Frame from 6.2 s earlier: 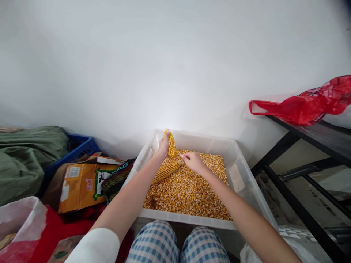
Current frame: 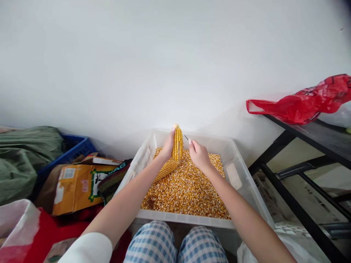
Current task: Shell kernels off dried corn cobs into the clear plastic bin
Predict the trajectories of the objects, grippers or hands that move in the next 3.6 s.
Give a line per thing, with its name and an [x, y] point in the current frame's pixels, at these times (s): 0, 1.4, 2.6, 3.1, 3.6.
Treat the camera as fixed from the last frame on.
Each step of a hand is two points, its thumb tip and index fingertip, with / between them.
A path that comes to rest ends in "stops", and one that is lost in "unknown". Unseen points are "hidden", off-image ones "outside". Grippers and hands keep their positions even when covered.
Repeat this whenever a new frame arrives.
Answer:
small metal shelling tool: [188, 140] [184, 146] stops

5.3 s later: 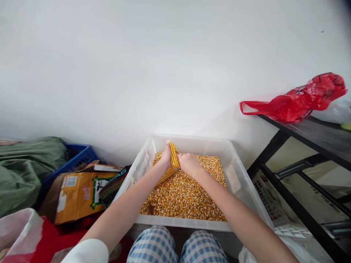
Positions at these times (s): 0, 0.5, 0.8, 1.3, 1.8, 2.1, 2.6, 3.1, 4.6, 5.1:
left hand: [169, 141]/[176, 147] [172, 137]/[179, 146] [176, 139]/[179, 145] [180, 145]/[180, 149] [174, 140]/[177, 147] [175, 140]/[179, 148] [177, 142]/[179, 150] [174, 140]/[179, 150] [178, 143]/[180, 150] [175, 139]/[183, 148]
right hand: [181, 160]/[180, 160] [183, 152]/[184, 156] [182, 154]/[184, 159] [181, 157]/[183, 162] [184, 153]/[185, 158] stops

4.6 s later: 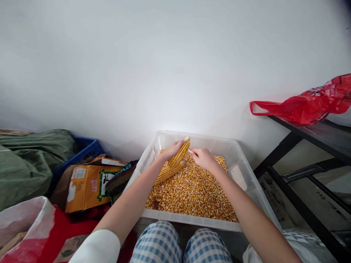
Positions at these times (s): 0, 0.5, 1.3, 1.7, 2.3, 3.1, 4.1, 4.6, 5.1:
small metal shelling tool: [190, 151] [190, 149] [193, 146] [192, 148] [190, 155] [192, 147] [192, 150] [193, 148] [193, 145]
right hand: [191, 152]/[192, 159] [191, 150]/[190, 154] [193, 148]/[193, 154] [193, 149]/[193, 154] [191, 155]/[194, 161] [193, 149]/[193, 155] [193, 151]/[193, 156] [193, 149]/[193, 153] [194, 147]/[194, 151]

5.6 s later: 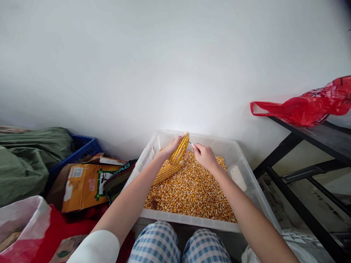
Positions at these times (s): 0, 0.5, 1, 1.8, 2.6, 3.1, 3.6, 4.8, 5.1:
small metal shelling tool: [192, 145] [192, 146] [190, 152] stops
left hand: [184, 136]/[187, 146] [185, 138]/[186, 146] [189, 144]/[187, 152] [187, 143]/[187, 150] [183, 138]/[185, 145] [186, 140]/[186, 146] [184, 136]/[188, 148] [184, 136]/[186, 146] [186, 139]/[188, 146]
right hand: [194, 147]/[194, 153] [194, 148]/[195, 154] [192, 153]/[195, 160] [189, 155]/[192, 162] [190, 152]/[191, 159] [189, 154]/[190, 161] [189, 151]/[190, 157] [189, 152]/[190, 158] [189, 154]/[192, 160]

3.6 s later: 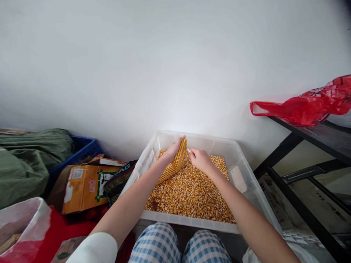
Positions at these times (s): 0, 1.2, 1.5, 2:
left hand: [183, 137]/[188, 149] [184, 136]/[186, 146] [186, 139]/[187, 147] [189, 144]/[188, 151]

